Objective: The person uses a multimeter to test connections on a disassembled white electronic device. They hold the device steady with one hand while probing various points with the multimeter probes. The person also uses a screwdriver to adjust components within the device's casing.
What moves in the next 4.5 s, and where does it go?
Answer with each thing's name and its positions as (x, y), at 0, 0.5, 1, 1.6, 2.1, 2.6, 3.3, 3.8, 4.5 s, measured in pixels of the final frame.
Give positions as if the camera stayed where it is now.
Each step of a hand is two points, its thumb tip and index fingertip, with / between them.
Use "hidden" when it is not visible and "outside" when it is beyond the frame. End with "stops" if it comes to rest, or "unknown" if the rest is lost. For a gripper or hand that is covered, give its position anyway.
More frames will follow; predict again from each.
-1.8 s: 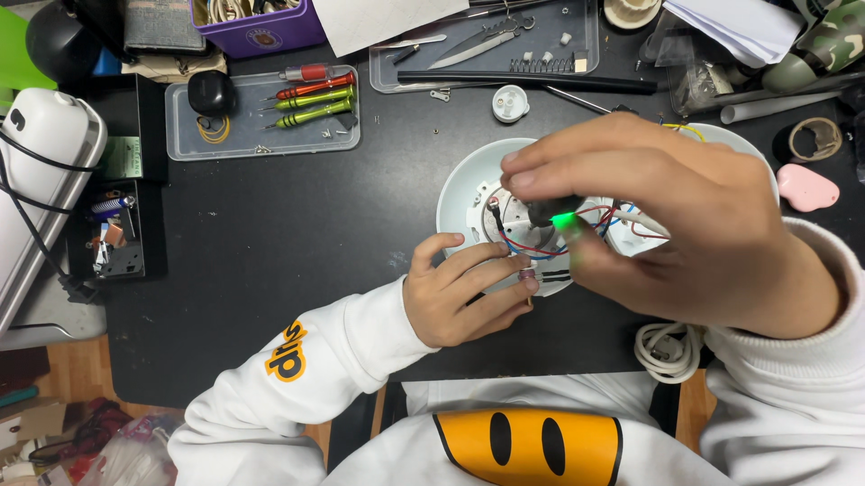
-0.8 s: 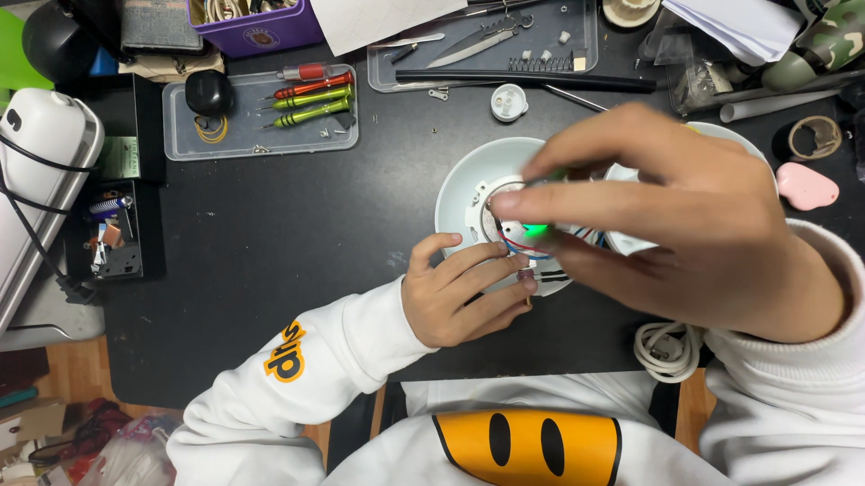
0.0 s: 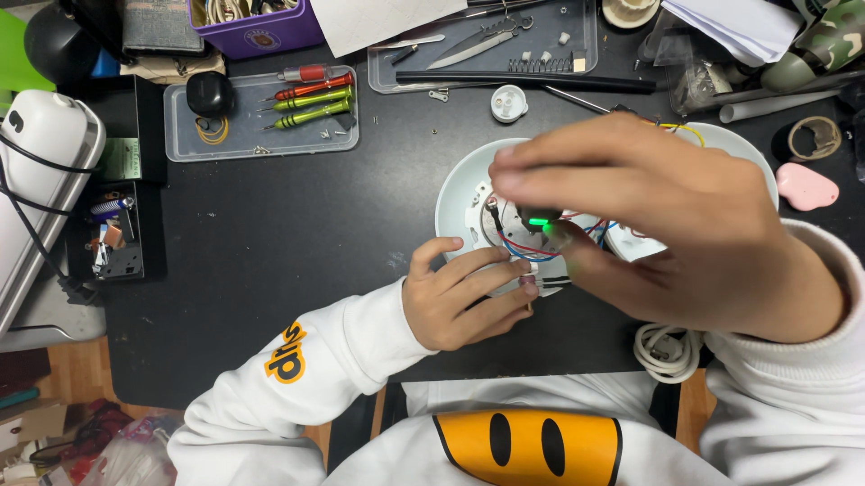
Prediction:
black and green screwdriver: (541, 216) (574, 207) (667, 195) (747, 184) (735, 187) (734, 182) (721, 189) (778, 176) (781, 174)
right hand: (550, 221)/(515, 187) (548, 218)/(561, 169) (620, 215)/(580, 197) (537, 238)/(571, 230) (531, 235)/(570, 228) (532, 232)/(566, 227) (568, 219)/(571, 231) (568, 212)/(583, 203) (563, 216)/(578, 202)

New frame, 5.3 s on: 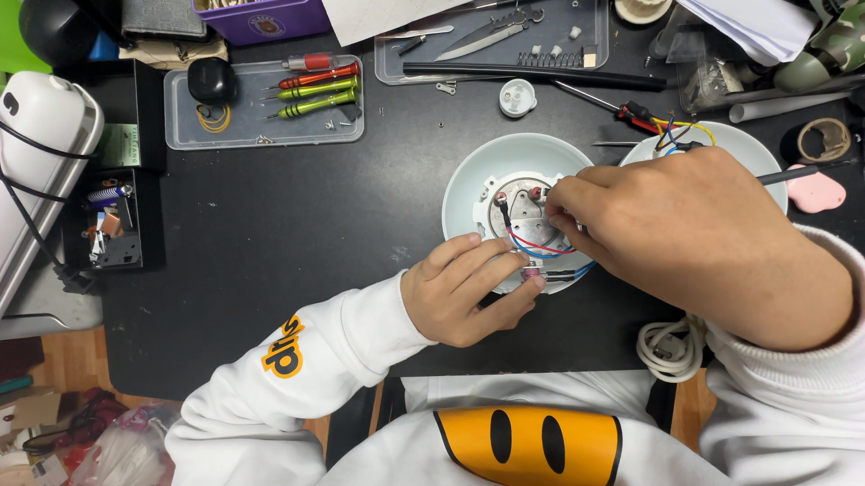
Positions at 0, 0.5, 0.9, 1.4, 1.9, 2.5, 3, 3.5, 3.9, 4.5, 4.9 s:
black and green screwdriver: (778, 177) (780, 175) (779, 174) (778, 175) (764, 177) (751, 177) (740, 176) (735, 180) (735, 182) (734, 179) (750, 171)
right hand: (577, 212)/(592, 212) (572, 211)/(597, 211) (572, 211)/(596, 211) (571, 210)/(597, 212) (569, 218)/(589, 222) (568, 217)/(586, 226) (571, 219)/(581, 224) (578, 211)/(584, 221) (585, 207)/(584, 222) (589, 209)/(588, 222) (594, 207)/(597, 220)

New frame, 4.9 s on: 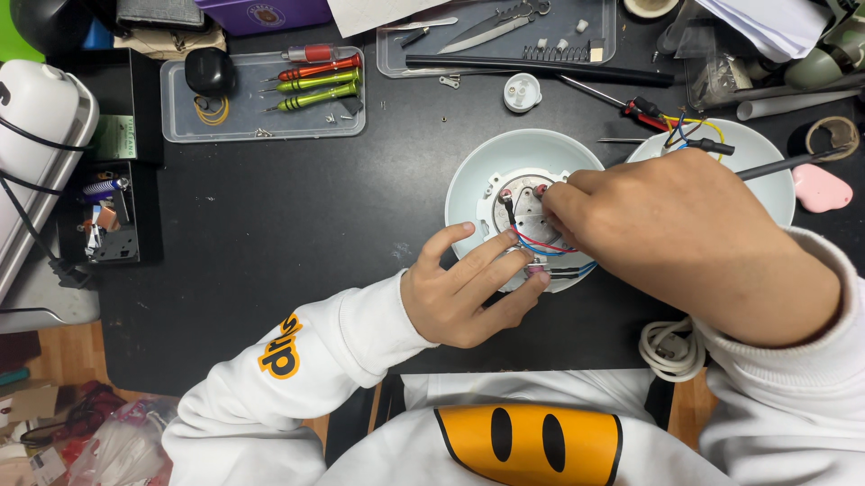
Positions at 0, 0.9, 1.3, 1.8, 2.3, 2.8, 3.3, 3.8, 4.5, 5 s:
black and green screwdriver: (760, 170) (770, 166) (768, 166) (761, 167) (756, 167) (741, 171) (735, 173) (758, 171) (768, 172) (779, 168)
right hand: (599, 205)/(602, 219) (608, 204)/(603, 213) (604, 206)/(601, 212) (600, 207)/(595, 211) (588, 214)/(587, 216) (588, 208)/(589, 219) (585, 212)/(585, 221) (596, 215)/(601, 221) (558, 224)/(586, 208) (557, 211)/(592, 200)

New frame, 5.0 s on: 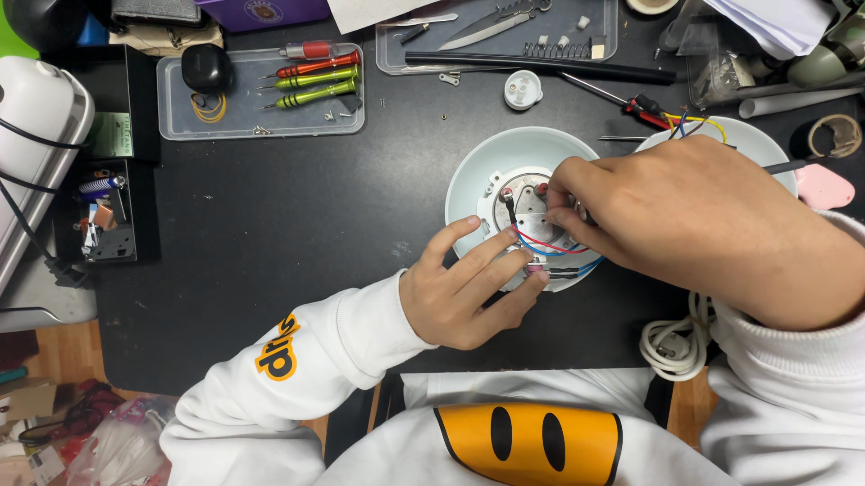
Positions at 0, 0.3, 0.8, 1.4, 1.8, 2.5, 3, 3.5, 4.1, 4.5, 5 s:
black and green screwdriver: (783, 167) (776, 167) (752, 173) (754, 182) (757, 187) (762, 191) (765, 191) (791, 179) (783, 180) (773, 181) (767, 177)
right hand: (558, 210)/(593, 199) (559, 211)/(589, 199) (582, 224)/(576, 213) (591, 221)/(590, 216) (581, 223)/(580, 216) (572, 223)/(574, 219) (565, 230)/(557, 226) (570, 219)/(575, 217) (594, 204)/(607, 218) (603, 205)/(593, 214) (597, 217)/(593, 226)

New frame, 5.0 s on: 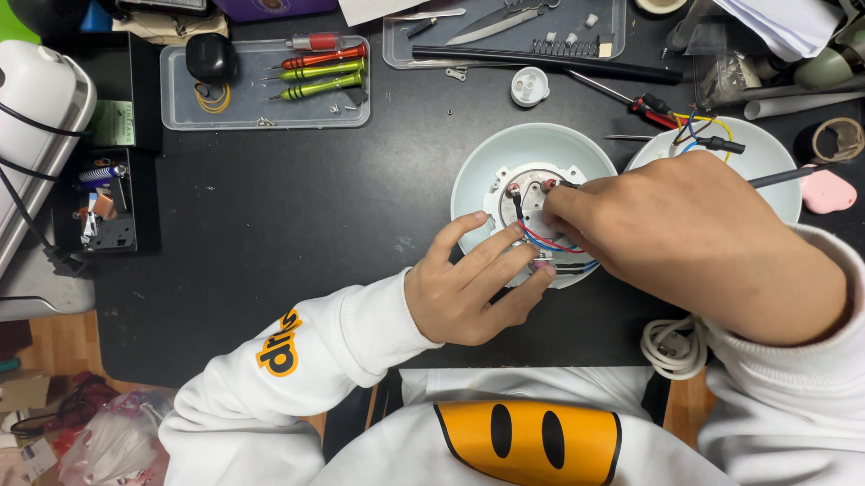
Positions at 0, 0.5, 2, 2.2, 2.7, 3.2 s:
black and green screwdriver: (773, 178) (762, 181) (755, 175) stops
right hand: (602, 216)/(598, 225) (578, 211)/(591, 216) (568, 212)/(584, 219) (570, 212)/(579, 215) (573, 210)/(584, 217) (580, 214)/(585, 216)

